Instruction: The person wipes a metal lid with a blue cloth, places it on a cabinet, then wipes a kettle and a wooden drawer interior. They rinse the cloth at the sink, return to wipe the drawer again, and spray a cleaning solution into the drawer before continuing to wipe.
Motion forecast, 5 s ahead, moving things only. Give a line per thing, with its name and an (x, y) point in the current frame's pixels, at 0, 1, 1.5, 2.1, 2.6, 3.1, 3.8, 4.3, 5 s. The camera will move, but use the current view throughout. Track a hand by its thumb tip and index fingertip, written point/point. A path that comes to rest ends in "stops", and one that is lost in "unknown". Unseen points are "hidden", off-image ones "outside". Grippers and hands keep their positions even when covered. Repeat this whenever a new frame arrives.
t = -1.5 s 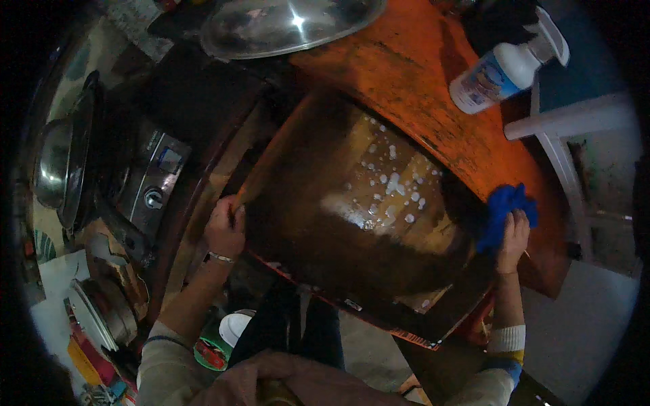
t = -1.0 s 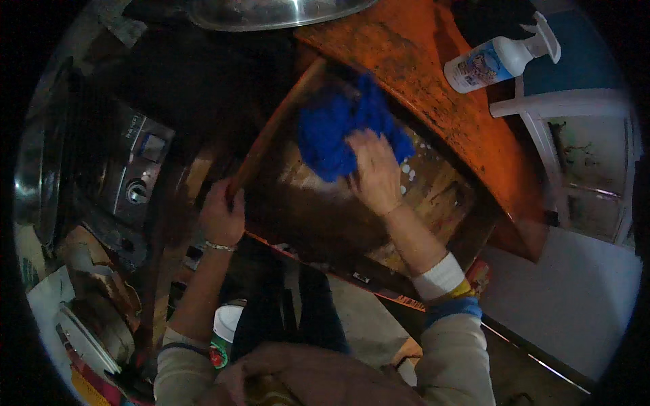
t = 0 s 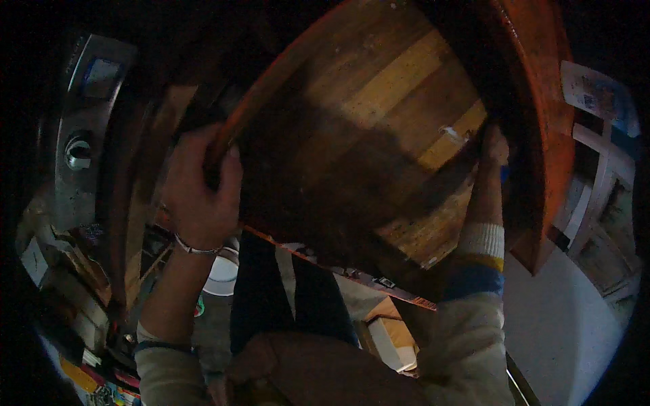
blue cloth: (504, 173) (422, 158) (357, 152) (416, 195) (405, 194) (385, 44) (308, 238) (276, 201) outside
left hand: (229, 154)/(218, 130) (220, 155)/(214, 127) (212, 145)/(209, 125) (215, 140)/(209, 121) (214, 141)/(209, 123) (185, 138)/(187, 108) (200, 121)/(204, 91) (121, 128)/(183, 89) (200, 177)/(192, 146)
right hand: (484, 112)/(494, 119) (466, 62)/(471, 60) (374, 202)/(363, 185) (412, 222)/(410, 201) (406, 225)/(400, 208) (341, 66)/(350, 41) (338, 269)/(318, 256) (233, 228)/(231, 198) outside

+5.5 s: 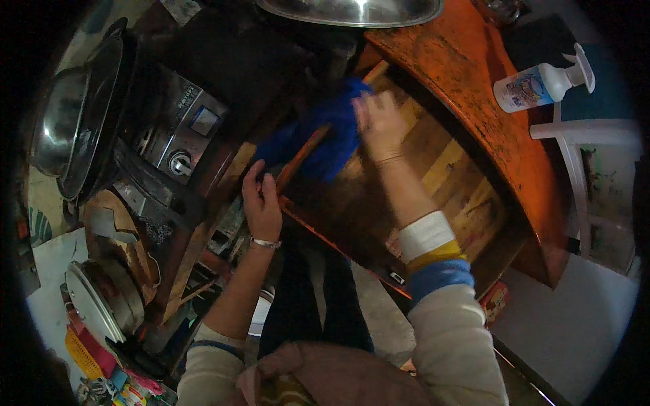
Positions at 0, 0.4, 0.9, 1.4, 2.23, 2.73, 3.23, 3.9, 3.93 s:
blue cloth: (323, 134) (374, 129) (332, 190) (357, 202) (453, 271) (377, 234) (433, 275) (440, 271) (441, 270)
left hand: (266, 178)/(260, 163) (274, 166)/(270, 155) (275, 167)/(269, 159) (272, 171)/(268, 161) (267, 170)/(263, 162) (262, 166)/(258, 157) (254, 161)/(250, 150) (245, 159)/(243, 152) (244, 160)/(242, 152)
right hand: (356, 114)/(363, 115) (398, 123)/(402, 114) (369, 217)/(359, 201) (321, 197)/(312, 184) (425, 288)/(426, 286) (327, 257)/(331, 240) (475, 307)/(478, 305) (471, 287)/(485, 288) (476, 282)/(489, 282)

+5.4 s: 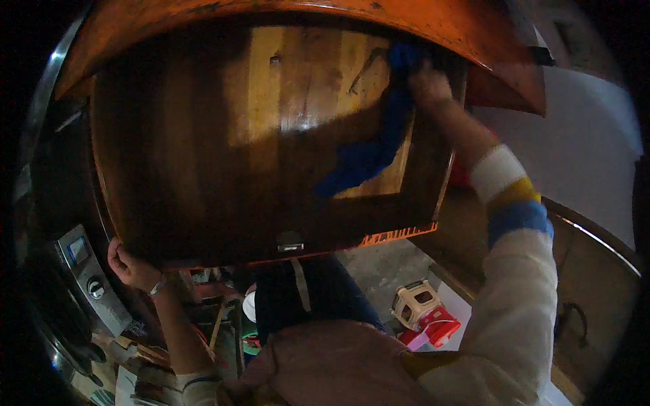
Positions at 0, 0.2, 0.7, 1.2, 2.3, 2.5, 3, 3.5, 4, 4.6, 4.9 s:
blue cloth: (381, 137) (372, 159) (186, 177) (282, 190) (273, 193) (279, 189) (283, 187) (290, 158) (324, 145) (308, 121) (261, 118)
left hand: (119, 249)/(116, 239) (124, 247)/(120, 237) (123, 246)/(119, 235) (122, 246)/(118, 235) (122, 247)/(120, 236) (125, 246)/(121, 237) (126, 247)/(122, 238) (125, 260)/(119, 250) (131, 269)/(126, 259) (134, 258)/(130, 250) (133, 248)/(129, 240)
right hand: (416, 86)/(418, 84) (409, 164)/(410, 161) (224, 222)/(221, 220) (399, 204)/(401, 201) (382, 199)/(392, 197) (403, 199)/(405, 195) (389, 196)/(394, 190) (373, 54)/(371, 35) (237, 10)/outside (269, 45)/(278, 35) (265, 179)/(245, 155)

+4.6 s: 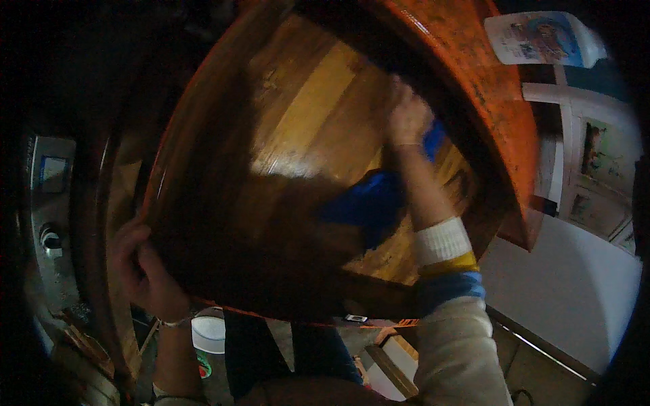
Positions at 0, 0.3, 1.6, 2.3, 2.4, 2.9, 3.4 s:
blue cloth: (381, 193) (359, 171) (349, 79) (424, 252) (424, 252) (391, 257) (399, 268)
left hand: (143, 244)/(143, 230) (146, 227)/(146, 214) (141, 234)/(145, 222) (148, 226)/(150, 212) (150, 224)/(150, 211) (148, 219)/(149, 207) (147, 221)/(146, 207)
right hand: (391, 109)/(398, 104) (330, 228)/(327, 197) (338, 75)/(335, 61) (393, 278)/(400, 277) (372, 272)/(380, 270) (363, 274)/(362, 264) (395, 267)/(406, 253)

